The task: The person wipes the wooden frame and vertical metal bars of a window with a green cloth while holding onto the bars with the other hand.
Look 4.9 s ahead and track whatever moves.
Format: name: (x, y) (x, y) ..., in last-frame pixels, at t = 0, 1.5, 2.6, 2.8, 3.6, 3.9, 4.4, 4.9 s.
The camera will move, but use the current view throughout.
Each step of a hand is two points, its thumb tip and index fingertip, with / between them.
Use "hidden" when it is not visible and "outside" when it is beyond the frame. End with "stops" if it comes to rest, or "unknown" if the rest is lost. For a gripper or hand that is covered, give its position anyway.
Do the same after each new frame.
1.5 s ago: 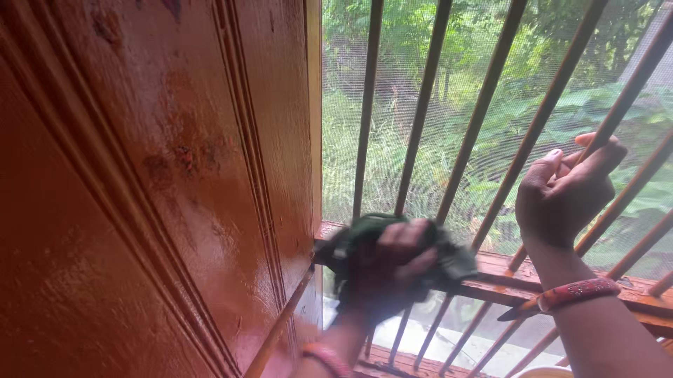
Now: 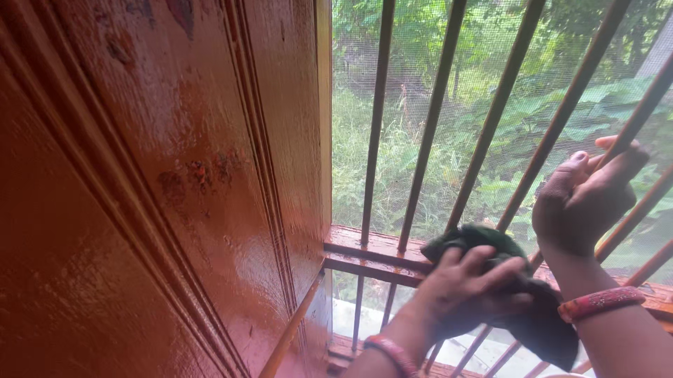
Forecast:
dark green cloth: (503, 281) (410, 265) (408, 235) (417, 200) (415, 183) (398, 248) (399, 247) (441, 336)
left hand: (504, 308)/(524, 305) (424, 285)/(433, 280) (446, 238)/(447, 231) (452, 208)/(457, 198) (441, 191)/(432, 165) (412, 251)/(418, 233) (409, 246)/(419, 233) (432, 346)/(424, 305)
right hand: (585, 164)/(596, 150) (583, 175)/(600, 158) (581, 172)/(599, 153) (581, 176)/(593, 157) (577, 171)/(594, 156) (575, 171)/(592, 157) (579, 168)/(596, 154) (567, 243)/(612, 211)

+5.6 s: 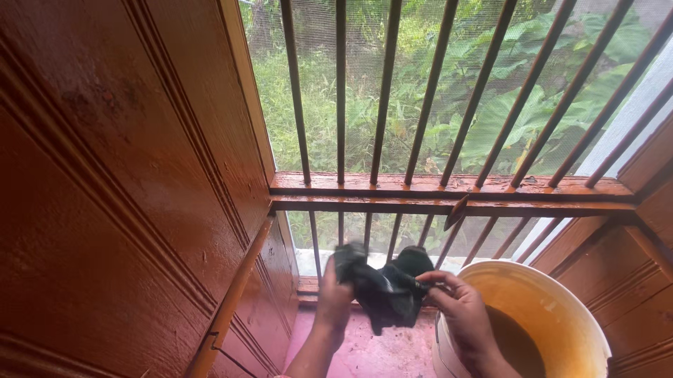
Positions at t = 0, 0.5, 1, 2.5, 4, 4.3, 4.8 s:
dark green cloth: (385, 286) (429, 247) (415, 191) (472, 199) (553, 203) (568, 196) (567, 205)
left hand: (356, 279)/(352, 255) (361, 257)/(353, 236) (347, 163)/(340, 165) (351, 167)/(349, 173) stops
right hand: (426, 293)/(419, 278) (492, 207)/(487, 198) (386, 224)/(381, 192) (481, 227)/(463, 207) (564, 228)/(552, 208) (553, 215)/(559, 206) (573, 226)/(565, 205)

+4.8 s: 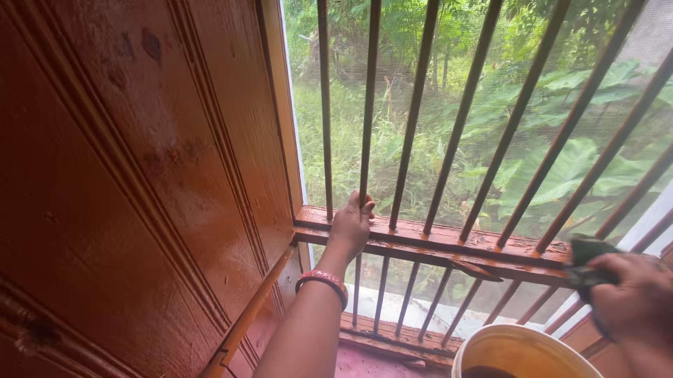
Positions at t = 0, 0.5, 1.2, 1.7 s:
dark green cloth: (595, 268) (470, 251) (530, 257) (552, 265)
right hand: (600, 291)/(593, 268) (444, 268)/(443, 259) (483, 271)/(492, 262) (545, 290)/(530, 255)

